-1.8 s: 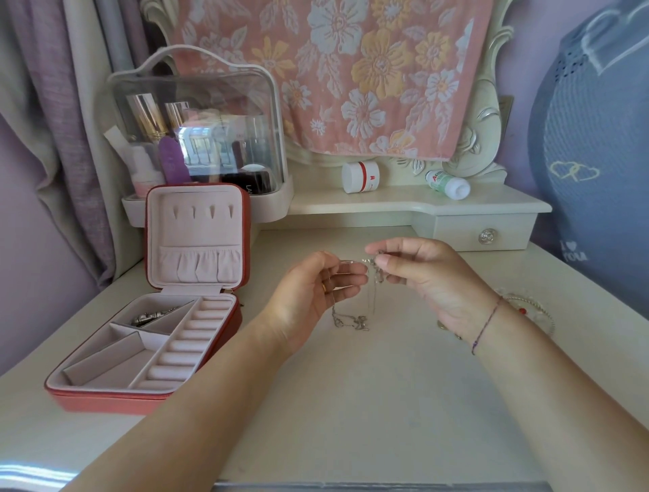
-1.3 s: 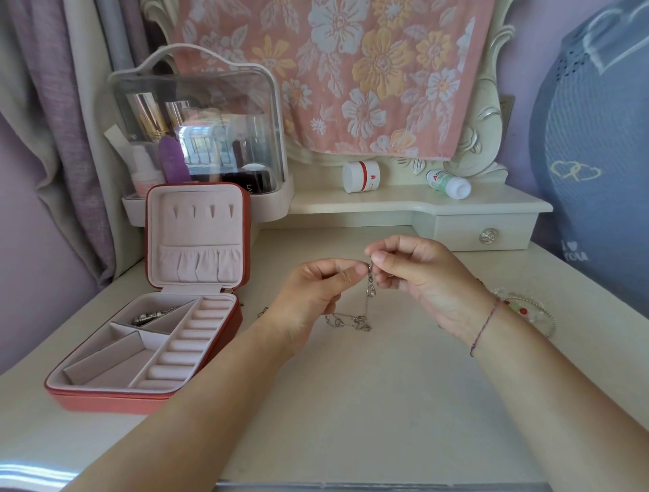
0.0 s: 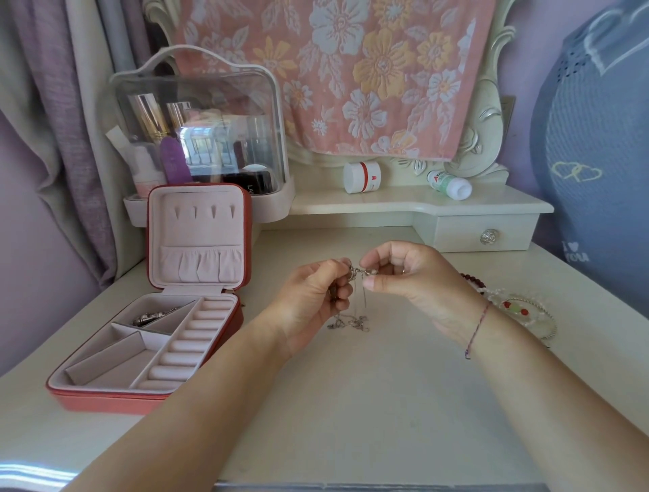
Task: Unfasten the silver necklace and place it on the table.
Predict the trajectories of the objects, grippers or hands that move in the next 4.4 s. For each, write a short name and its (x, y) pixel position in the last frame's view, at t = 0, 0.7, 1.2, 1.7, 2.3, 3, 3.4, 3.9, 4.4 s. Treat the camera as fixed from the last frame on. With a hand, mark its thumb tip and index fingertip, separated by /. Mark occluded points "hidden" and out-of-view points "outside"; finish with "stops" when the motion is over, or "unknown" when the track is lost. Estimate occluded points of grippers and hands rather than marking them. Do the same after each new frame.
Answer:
tangled silver necklace: (359, 292) (359, 291) (364, 290) (370, 286) (369, 287) (378, 305) (377, 312) (366, 305) (365, 304)
left hand: (349, 269)/(351, 271) (357, 265)/(361, 276) (358, 275)/(357, 279) (332, 267)/(337, 268) (326, 264)/(325, 265) (377, 294)/(360, 306) (375, 308)/(377, 310) (370, 279)/(373, 299) (368, 274)/(362, 300)
right hand: (359, 283)/(359, 267) (354, 287)/(358, 267) (370, 254)/(370, 259) (382, 245)/(384, 247) (416, 232)/(417, 236) (412, 228)/(415, 237) (409, 238)/(414, 245) (366, 288)/(365, 290) (362, 283)/(365, 285)

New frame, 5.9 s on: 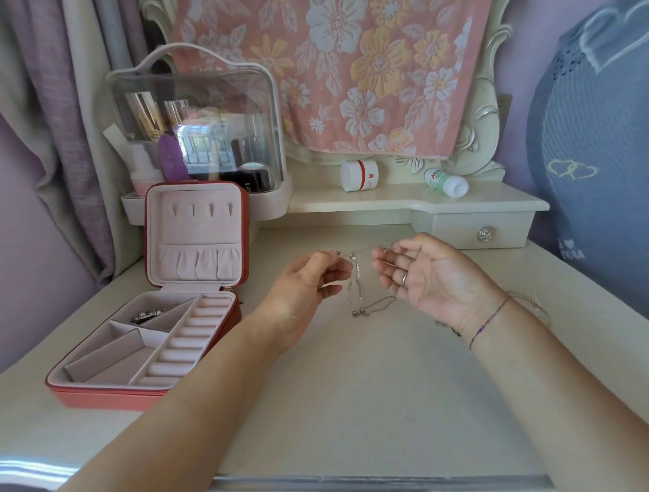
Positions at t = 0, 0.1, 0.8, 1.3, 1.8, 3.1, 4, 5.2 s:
tangled silver necklace: (360, 289) (355, 289) (353, 302) (353, 299) (361, 299) stops
left hand: (336, 255)/(347, 263) (333, 253)/(346, 260) (333, 250)/(338, 257) (352, 259)/(357, 268) (346, 258)/(354, 269) (357, 275)/(367, 273) (358, 278)/(359, 266) (354, 271)/(358, 277)
right hand: (395, 244)/(397, 248) (396, 239)/(400, 244) (378, 253)/(380, 272) (350, 275)/(356, 274) (358, 263)/(359, 267) (377, 260)/(376, 259) (365, 265)/(364, 271) (366, 267)/(365, 272)

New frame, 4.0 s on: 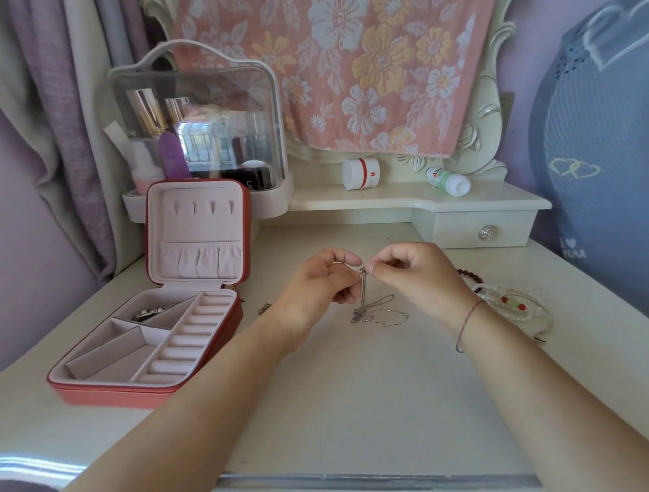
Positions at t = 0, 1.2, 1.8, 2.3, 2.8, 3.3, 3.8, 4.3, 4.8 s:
tangled silver necklace: (363, 298) (364, 297) (369, 293) (368, 288) (387, 275) (377, 262) (392, 266) (395, 284) (384, 289)
left hand: (360, 277)/(361, 265) (355, 269)/(360, 275) (349, 259)/(350, 268) (328, 241)/(334, 229) (354, 278)/(358, 266) (290, 230)/(345, 253) (311, 261)/(318, 258) (357, 276)/(364, 285) (382, 286)/(383, 280)
right hand: (367, 263)/(366, 269) (367, 265)/(367, 270) (370, 269)/(368, 274) (376, 260)/(375, 264) (395, 240)/(395, 245) (404, 235)/(408, 240) (417, 217)/(419, 223) (393, 228)/(392, 238) (378, 237)/(378, 246)

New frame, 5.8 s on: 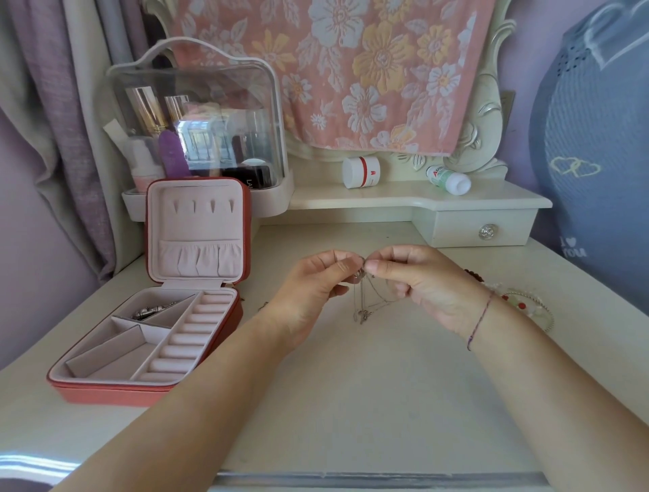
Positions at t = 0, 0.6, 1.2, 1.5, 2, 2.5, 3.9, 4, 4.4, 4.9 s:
tangled silver necklace: (363, 289) (360, 291) (359, 291) (375, 281) (369, 285) (366, 285) (360, 287) (359, 287) (364, 288) (364, 288)
left hand: (361, 259)/(365, 268) (358, 261)/(360, 270) (356, 255)/(357, 272) (334, 247)/(333, 265) (368, 265)/(372, 265) (348, 253)/(353, 256) (358, 260)/(352, 272) (365, 267)/(356, 275) (364, 272)/(365, 278) (361, 271)/(361, 277)
right hand: (365, 265)/(365, 268) (365, 251)/(378, 256) (357, 261)/(360, 262) (383, 234)/(381, 246) (371, 241)/(369, 253) (372, 241)/(369, 253) (377, 239)/(380, 263) (376, 238)/(376, 259) (383, 236)/(383, 253) (377, 240)/(383, 263)

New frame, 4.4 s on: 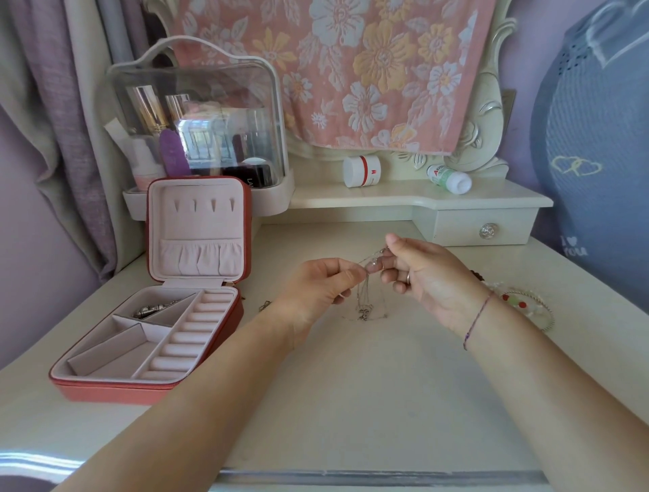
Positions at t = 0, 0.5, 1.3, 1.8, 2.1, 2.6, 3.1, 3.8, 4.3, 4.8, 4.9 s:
tangled silver necklace: (364, 287) (365, 286) (404, 273) (395, 262) (402, 268) (361, 297) (387, 292) (372, 292) (366, 293) (392, 280) (383, 281)
left hand: (365, 270)/(366, 277) (361, 269)/(362, 275) (366, 305)/(359, 291) (325, 310)/(338, 259) (337, 304)/(366, 267) (364, 264)/(364, 261) (372, 273)/(364, 262) (378, 276)/(376, 272) (356, 259)/(361, 273) (313, 241)/(318, 246) (320, 250)/(330, 252)
right hand: (383, 235)/(384, 252) (377, 239)/(384, 262) (413, 213)/(410, 232) (439, 202)/(432, 221) (428, 202)/(423, 223) (373, 233)/(373, 252) (380, 228)/(379, 247) (375, 231)/(372, 249) (385, 235)/(385, 253) (417, 227)/(417, 247) (416, 223)/(416, 243)

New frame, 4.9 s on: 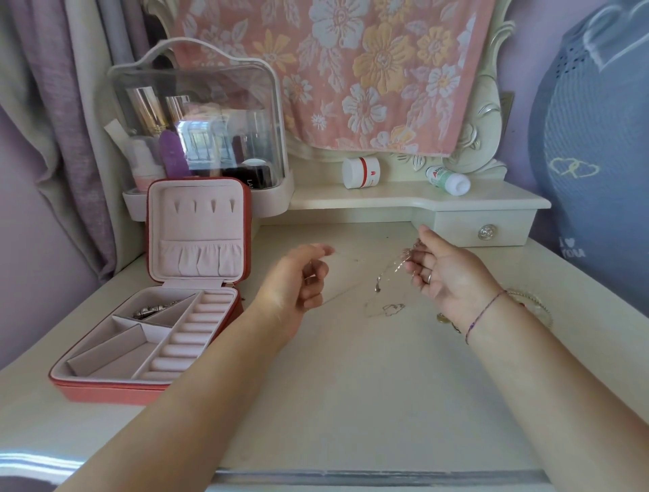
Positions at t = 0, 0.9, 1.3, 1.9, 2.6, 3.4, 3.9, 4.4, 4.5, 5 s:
tangled silver necklace: (382, 282) (379, 294) (375, 292) (368, 290) (380, 292) (376, 283) (380, 295) (369, 295) stops
left hand: (320, 251)/(330, 253) (387, 275)/(370, 273) (371, 267)/(374, 274) (365, 264)/(361, 266) (375, 272)/(374, 275) (331, 251)/(335, 255) (375, 269)/(366, 267) (372, 267)/(374, 272) (366, 264)/(370, 271) (361, 262)/(363, 279)
right hand: (415, 225)/(416, 245) (370, 238)/(377, 253) (372, 238)/(378, 254) (378, 234)/(390, 253) (364, 248)/(378, 261) (384, 234)/(392, 247) (371, 243)/(383, 256) (367, 247)/(378, 259) (367, 246)/(377, 257) (362, 270)/(369, 259)

